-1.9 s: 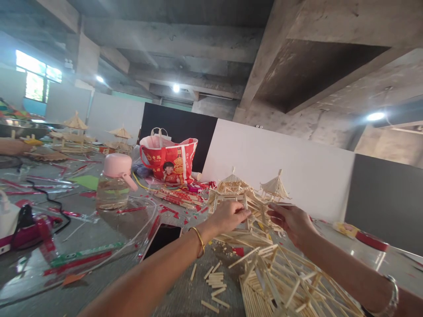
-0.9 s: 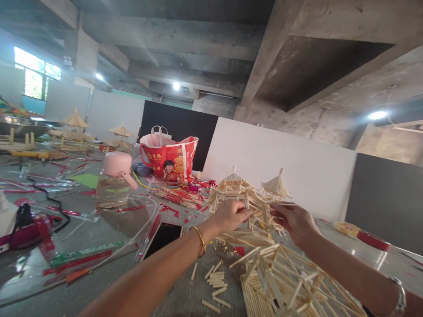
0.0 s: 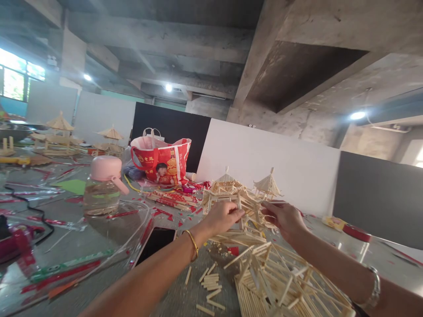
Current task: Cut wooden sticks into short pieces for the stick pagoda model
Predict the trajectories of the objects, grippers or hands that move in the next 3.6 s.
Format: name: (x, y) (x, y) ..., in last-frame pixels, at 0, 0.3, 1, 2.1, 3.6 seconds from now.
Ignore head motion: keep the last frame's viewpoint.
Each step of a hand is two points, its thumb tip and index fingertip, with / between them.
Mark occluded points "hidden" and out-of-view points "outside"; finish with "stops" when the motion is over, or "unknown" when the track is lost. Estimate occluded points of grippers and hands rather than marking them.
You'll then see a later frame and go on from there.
small wooden stick pagoda: (239, 208) (239, 208) (240, 208) (240, 196) (226, 205)
thin wooden stick: (272, 202) (272, 201) (272, 201) (306, 190) outside
left hand: (245, 212)/(235, 222) (245, 211)/(235, 222) (245, 211)/(238, 222) (241, 194)/(235, 202) (393, 295)/(373, 297)
right hand: (260, 203)/(266, 203) (261, 202)/(266, 203) (263, 201)/(263, 202) (295, 188)/(299, 193) (399, 284)/(393, 279)

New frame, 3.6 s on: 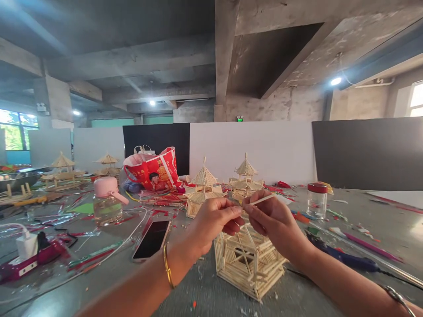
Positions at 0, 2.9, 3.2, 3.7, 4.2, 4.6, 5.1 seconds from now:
thin wooden stick: (259, 202) (186, 226) (185, 227) (185, 227) (185, 222) (185, 219) (188, 224)
yellow and black cutting pliers: hidden (213, 259) (211, 258) (210, 255) (202, 246) (206, 251) (204, 261)
left hand: (244, 209)/(243, 215) (187, 230)/(188, 233) (187, 230)/(188, 234) (187, 231)/(188, 235) (182, 223)/(186, 227) (184, 225)/(188, 233) (187, 225)/(187, 238)
right hand: (246, 203)/(253, 203) (209, 271)/(209, 262) (207, 270)/(206, 262) (207, 270)/(205, 261) (203, 264)/(197, 259) (207, 270)/(201, 266) (199, 280)/(197, 282)

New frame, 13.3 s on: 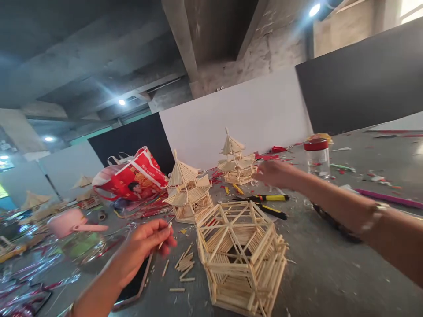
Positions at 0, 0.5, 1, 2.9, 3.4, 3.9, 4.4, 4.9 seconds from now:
thin wooden stick: (166, 233) (205, 221) (192, 230) (193, 171) (204, 171) (207, 170) (205, 175) (202, 174)
left hand: (175, 227)/(174, 235) (211, 228)/(207, 227) (193, 223)/(195, 229) unknown
right hand: (253, 176)/(263, 180) (204, 217)/(209, 224) (186, 227)/(193, 231) (192, 163)/(193, 167) (202, 165)/(203, 168) (205, 166)/(207, 168) (202, 168)/(203, 170) (203, 169)/(205, 171)

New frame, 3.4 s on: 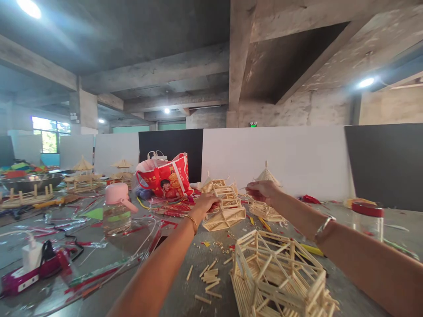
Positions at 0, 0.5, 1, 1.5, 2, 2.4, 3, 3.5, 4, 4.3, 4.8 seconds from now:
left hand: (222, 198)/(218, 203) (224, 202)/(221, 207) (225, 206)/(224, 210) (226, 207)/(226, 213) (226, 210)/(227, 216) (227, 210)/(228, 216) (228, 208)/(228, 216) (226, 209)/(226, 217) (225, 209)/(227, 214) (226, 209)/(227, 215) (224, 210)/(225, 217)
right hand: (248, 182)/(247, 185) (248, 184)/(248, 187) (244, 185)/(244, 187) (244, 187)/(244, 189) (245, 188)/(245, 189) (244, 187)/(244, 188) stops

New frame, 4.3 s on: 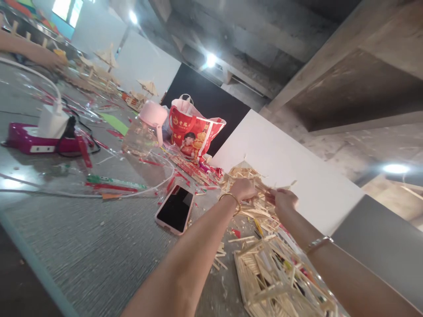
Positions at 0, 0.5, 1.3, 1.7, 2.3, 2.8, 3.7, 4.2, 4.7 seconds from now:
small wooden stick pagoda: (251, 191) (250, 190) (252, 191) (252, 191) (251, 191) (251, 189) (251, 192) (255, 188) (261, 190)
thin wooden stick: (270, 188) (268, 188) (271, 189) (271, 189) (269, 189) (267, 188) (270, 189) (311, 197) (409, 290)
right hand: (274, 187)/(274, 187) (273, 187)/(274, 188) (275, 187)/(275, 188) (276, 187)/(276, 188) (275, 186)/(275, 188) (275, 186)/(274, 188) (278, 187)/(277, 189) (313, 199)/(318, 196) outside/(414, 290)

